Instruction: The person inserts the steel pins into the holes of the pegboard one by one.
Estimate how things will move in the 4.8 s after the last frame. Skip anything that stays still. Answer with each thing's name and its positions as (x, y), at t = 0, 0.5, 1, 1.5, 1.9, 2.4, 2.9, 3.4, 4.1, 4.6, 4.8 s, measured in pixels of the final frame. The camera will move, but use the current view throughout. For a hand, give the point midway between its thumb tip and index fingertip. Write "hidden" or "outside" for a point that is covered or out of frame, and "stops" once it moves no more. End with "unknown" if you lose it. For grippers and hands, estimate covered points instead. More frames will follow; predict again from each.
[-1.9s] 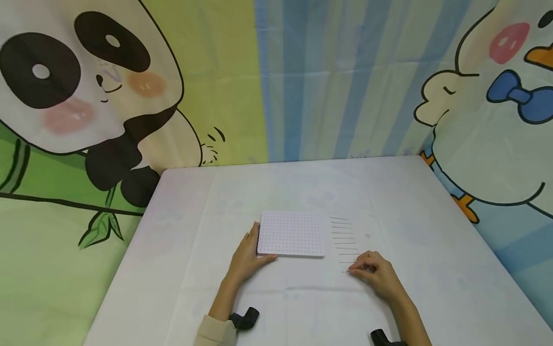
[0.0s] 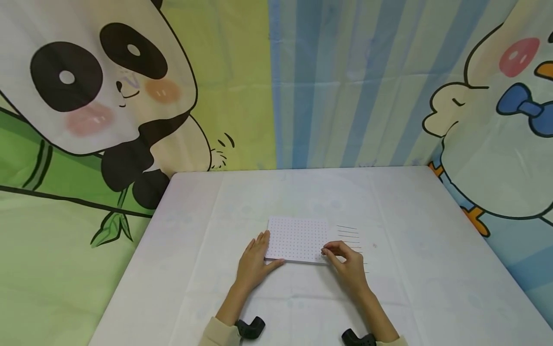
thin steel pin: (366, 272) (366, 272) (366, 272) (366, 272) (366, 272) (366, 272) (366, 272) (366, 272) (366, 272) (353, 263) (354, 260)
right hand: (323, 252) (321, 254) (320, 256) (320, 256) (320, 257) (320, 256) (331, 252) (351, 265) (357, 274) (356, 270) (358, 267)

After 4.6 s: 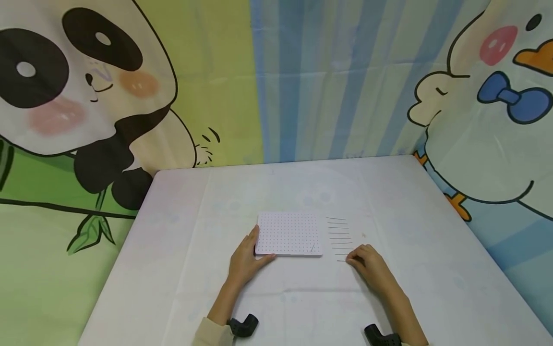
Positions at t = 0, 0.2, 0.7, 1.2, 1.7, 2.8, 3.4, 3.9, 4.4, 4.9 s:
thin steel pin: (345, 260) (346, 257) (330, 243) (308, 245) stops
right hand: (347, 262) (348, 258) (333, 242) (312, 242) (310, 245) (309, 246) (309, 247) (324, 243) (342, 254) (341, 257)

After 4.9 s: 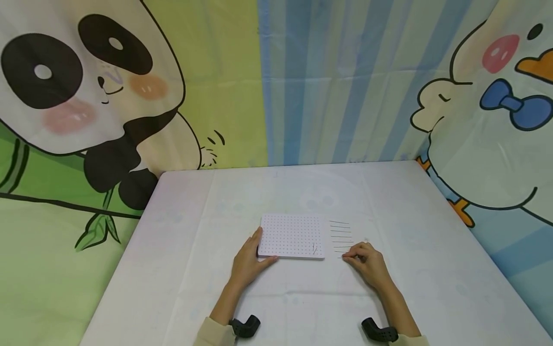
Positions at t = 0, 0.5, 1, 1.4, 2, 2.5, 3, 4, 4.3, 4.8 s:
thin steel pin: (343, 258) (343, 256) (336, 237) (315, 242) stops
right hand: (344, 260) (344, 256) (335, 237) (316, 238) (313, 241) (312, 243) (311, 244) (345, 244) (344, 251) (340, 253)

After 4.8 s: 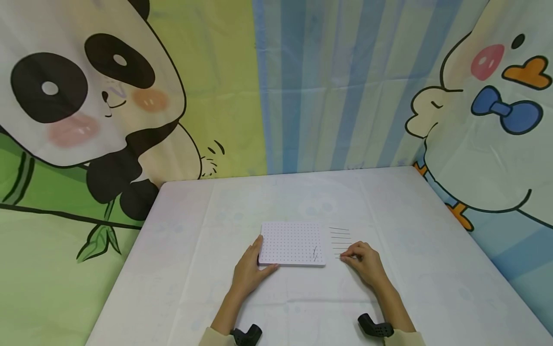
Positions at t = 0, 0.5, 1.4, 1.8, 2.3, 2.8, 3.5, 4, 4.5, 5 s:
thin steel pin: (341, 257) (342, 258) (333, 243) (314, 245) stops
right hand: (341, 258) (340, 259) (333, 239) (316, 240) (313, 243) (311, 245) (318, 243) (342, 246) (342, 254) (341, 255)

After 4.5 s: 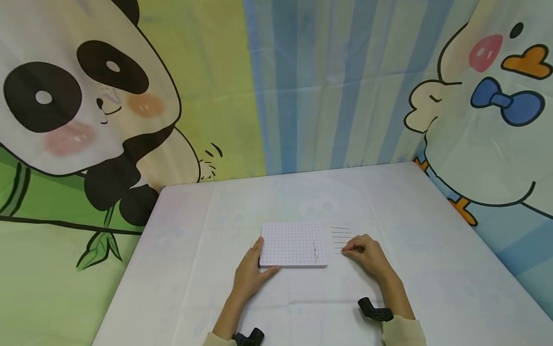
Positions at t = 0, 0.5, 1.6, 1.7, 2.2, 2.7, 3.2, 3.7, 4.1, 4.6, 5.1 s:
thin steel pin: (342, 253) (342, 253) (320, 238) (316, 241) stops
thin steel pin: (338, 248) (338, 248) (338, 248) (338, 248) (338, 248) (338, 248) (338, 248) (338, 248) (338, 248) (340, 248) (341, 237)
right hand: (343, 253) (341, 254) (321, 236) (317, 238) (312, 243) (312, 244) (315, 243) (341, 245) (340, 248) (339, 249) (339, 239)

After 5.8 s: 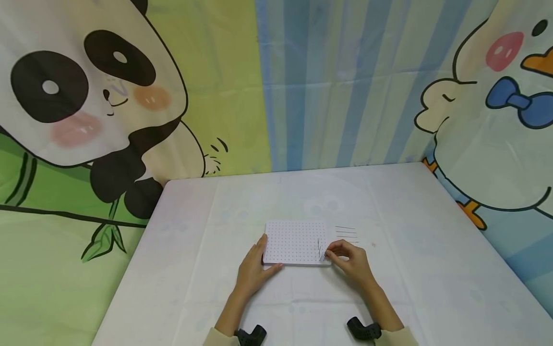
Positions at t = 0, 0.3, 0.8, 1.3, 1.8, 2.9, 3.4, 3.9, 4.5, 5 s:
thin steel pin: (343, 242) (343, 242) (343, 242) (343, 242) (343, 242) (343, 242) (329, 244) (323, 250) stops
right hand: (327, 254) (325, 257) (324, 258) (328, 254) (346, 243) (343, 243) (328, 244) (323, 250) stops

